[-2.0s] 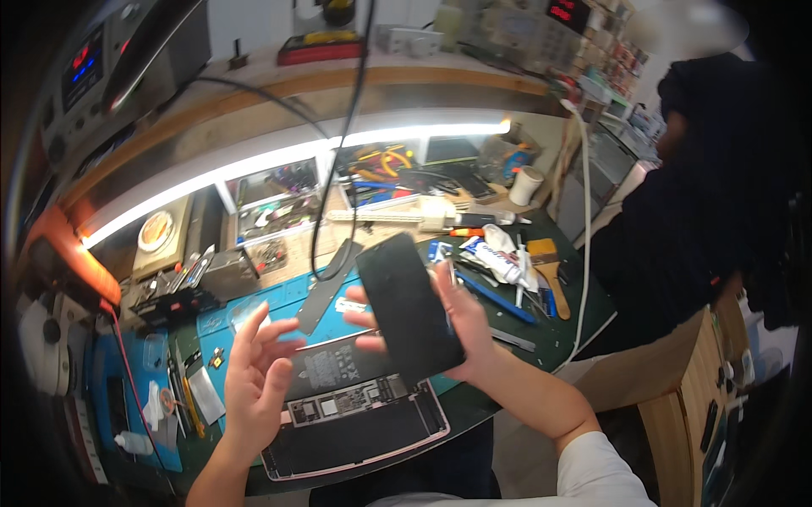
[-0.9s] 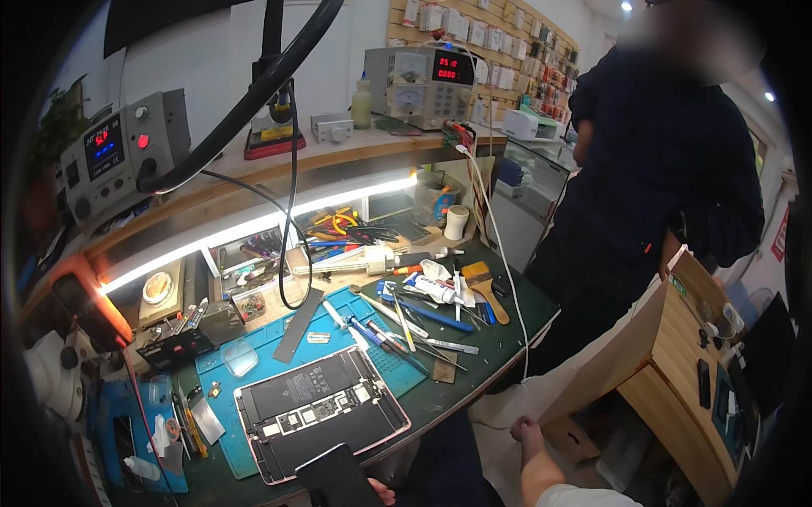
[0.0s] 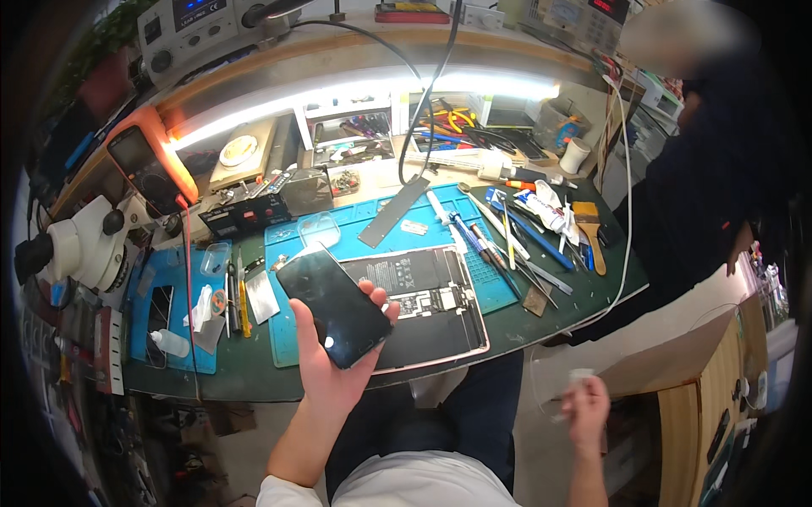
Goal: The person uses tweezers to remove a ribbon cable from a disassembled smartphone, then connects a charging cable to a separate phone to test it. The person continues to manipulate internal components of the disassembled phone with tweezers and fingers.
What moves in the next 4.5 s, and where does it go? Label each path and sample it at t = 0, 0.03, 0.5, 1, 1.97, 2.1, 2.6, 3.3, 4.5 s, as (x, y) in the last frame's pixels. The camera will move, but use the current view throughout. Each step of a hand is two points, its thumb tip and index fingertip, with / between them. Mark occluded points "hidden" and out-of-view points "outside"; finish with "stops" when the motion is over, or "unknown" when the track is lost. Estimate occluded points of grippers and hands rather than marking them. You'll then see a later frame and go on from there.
black smartphone: (334, 305) (334, 305) (333, 305) (346, 305) (339, 301) (340, 302) (348, 310) stops
left hand: (283, 300)/(348, 280) (283, 300)/(349, 280) (284, 306)/(344, 280) (293, 297)/(345, 275) (292, 311)/(375, 281) (296, 314)/(380, 284) (306, 334)/(389, 300) (287, 309)/(371, 286) (291, 310)/(365, 289)
right hand: (577, 388)/(575, 381) (559, 388)/(555, 379) (429, 367)/(411, 357) (416, 357)/(397, 361) (410, 366)/(387, 357) (411, 367)/(391, 365) (406, 371)/(397, 380) (388, 371)/(376, 362) (387, 371)/(377, 367)

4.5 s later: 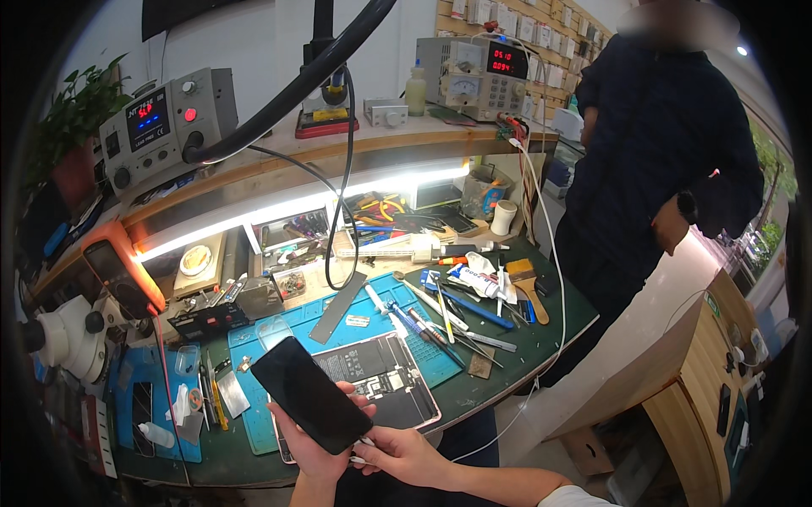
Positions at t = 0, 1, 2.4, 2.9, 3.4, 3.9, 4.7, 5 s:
black smartphone: (311, 394) (315, 393) (316, 392) (312, 394) (315, 393) (317, 394) (318, 394) (329, 392)
white multi-head charging cable: (563, 336) (554, 332) (544, 322) (551, 323) (560, 329) stops
left hand: (262, 402)/(324, 380) (271, 401)/(341, 380) (279, 399)/(344, 376) (275, 403)/(334, 379) (268, 405)/(327, 378) (269, 403)/(324, 376) (273, 404)/(321, 379) (287, 402)/(343, 374)
right hand: (357, 448)/(348, 445) (361, 447)/(351, 446) (367, 442)/(358, 447) (364, 442)/(353, 447) (394, 414)/(389, 400) (415, 375)/(411, 370) (416, 375)/(412, 370) (382, 420)/(373, 401)

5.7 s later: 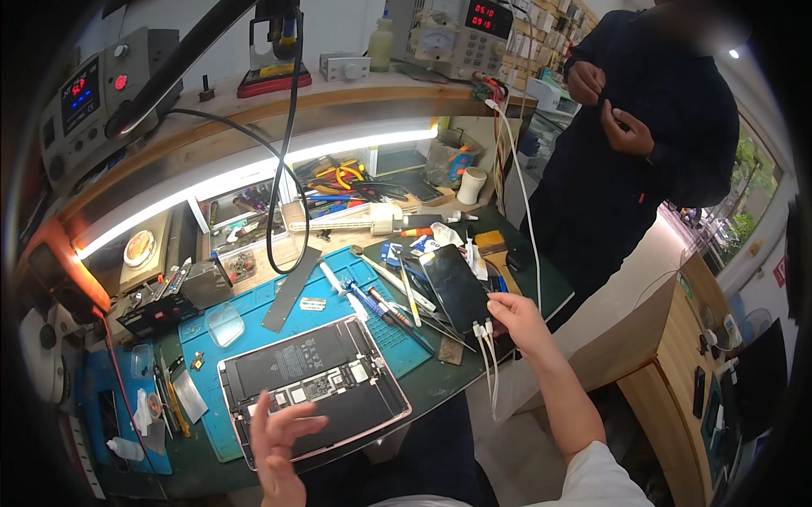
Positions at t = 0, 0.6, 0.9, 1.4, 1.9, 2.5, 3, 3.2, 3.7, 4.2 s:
black smartphone: (455, 288) (437, 287) stops
white multi-head charging cable: (537, 281) (526, 266) stops
left hand: (262, 459)/(260, 389) (241, 456)/(207, 414) (263, 443)/(228, 413) (283, 465)/(275, 443) (251, 442)/(232, 418) (279, 451)/(245, 413) (277, 451)/(252, 420) stops
right hand: (487, 303)/(477, 300) (504, 297)/(498, 295) (408, 424)/(400, 410) (412, 370)/(410, 356) (337, 415)/(320, 396) (296, 463)/(273, 413) (282, 453)/(258, 408) stops

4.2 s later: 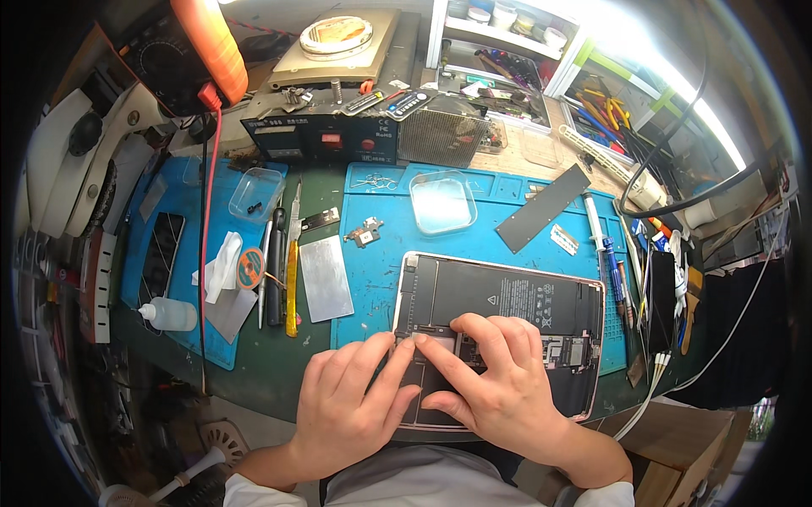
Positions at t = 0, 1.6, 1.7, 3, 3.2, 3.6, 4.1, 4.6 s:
left hand: (409, 390)/(404, 347) (381, 382)/(393, 328) (372, 383)/(382, 330) (391, 365)/(406, 320) (390, 367)/(407, 320) (397, 376)/(408, 323) (407, 375)/(417, 321) (397, 398)/(405, 360)
right hand: (426, 401)/(429, 344) (405, 393)/(422, 328) (394, 394)/(411, 329) (391, 379)/(422, 316) (390, 380)/(422, 319) (419, 389)/(441, 330) (431, 386)/(449, 330) (427, 419)/(432, 361)

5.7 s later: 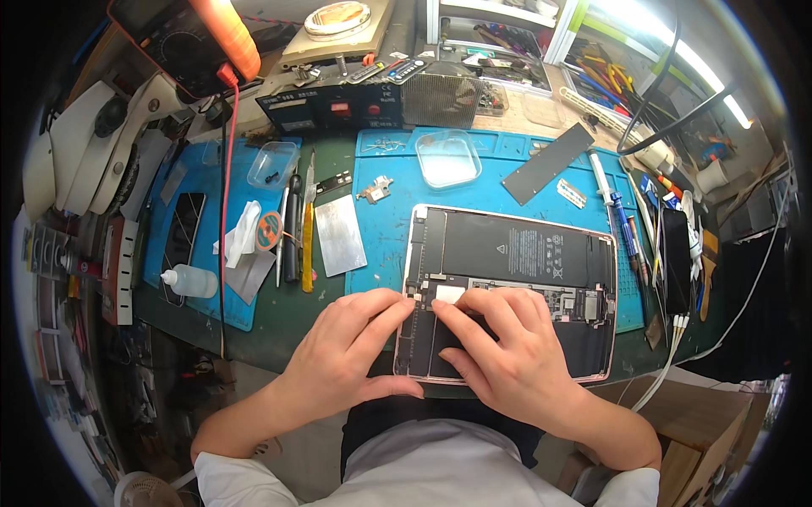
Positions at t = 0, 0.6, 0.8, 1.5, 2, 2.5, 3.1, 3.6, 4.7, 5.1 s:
left hand: (418, 392)/(413, 301) (419, 389)/(425, 306) (418, 385)/(426, 306) (424, 392)/(419, 308) (422, 394)/(420, 313) (426, 387)/(425, 312) (439, 378)/(431, 283) (438, 378)/(425, 287) stops
right hand: (452, 357)/(446, 308) (453, 355)/(447, 309) (453, 355)/(447, 308) (442, 367)/(450, 311) (444, 361)/(449, 315) (454, 348)/(457, 297) (448, 345)/(458, 282) (440, 350)/(456, 288) stops

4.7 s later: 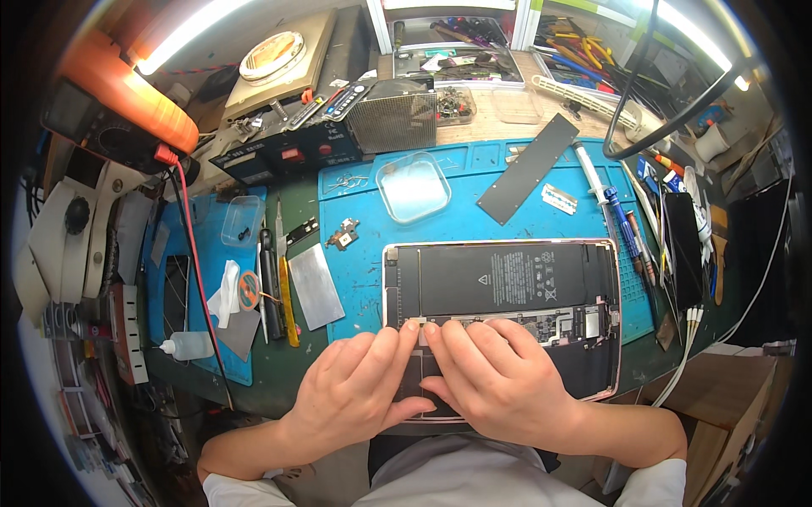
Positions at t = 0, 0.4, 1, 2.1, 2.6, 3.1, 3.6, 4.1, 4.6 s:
left hand: (431, 405)/(410, 327) (434, 407)/(411, 326) (426, 393)/(411, 324) (422, 405)/(404, 331) (425, 394)/(413, 326) (411, 379)/(404, 318) (388, 361)/(398, 309) (394, 368)/(393, 306) (374, 326)/(383, 282)
right hand: (435, 381)/(444, 330) (433, 382)/(439, 330) (436, 380)/(444, 330) (435, 385)/(443, 334) (448, 381)/(450, 338) (492, 462)/(479, 457) (490, 444)/(490, 435) (496, 438)/(497, 429) (495, 440)/(497, 430)

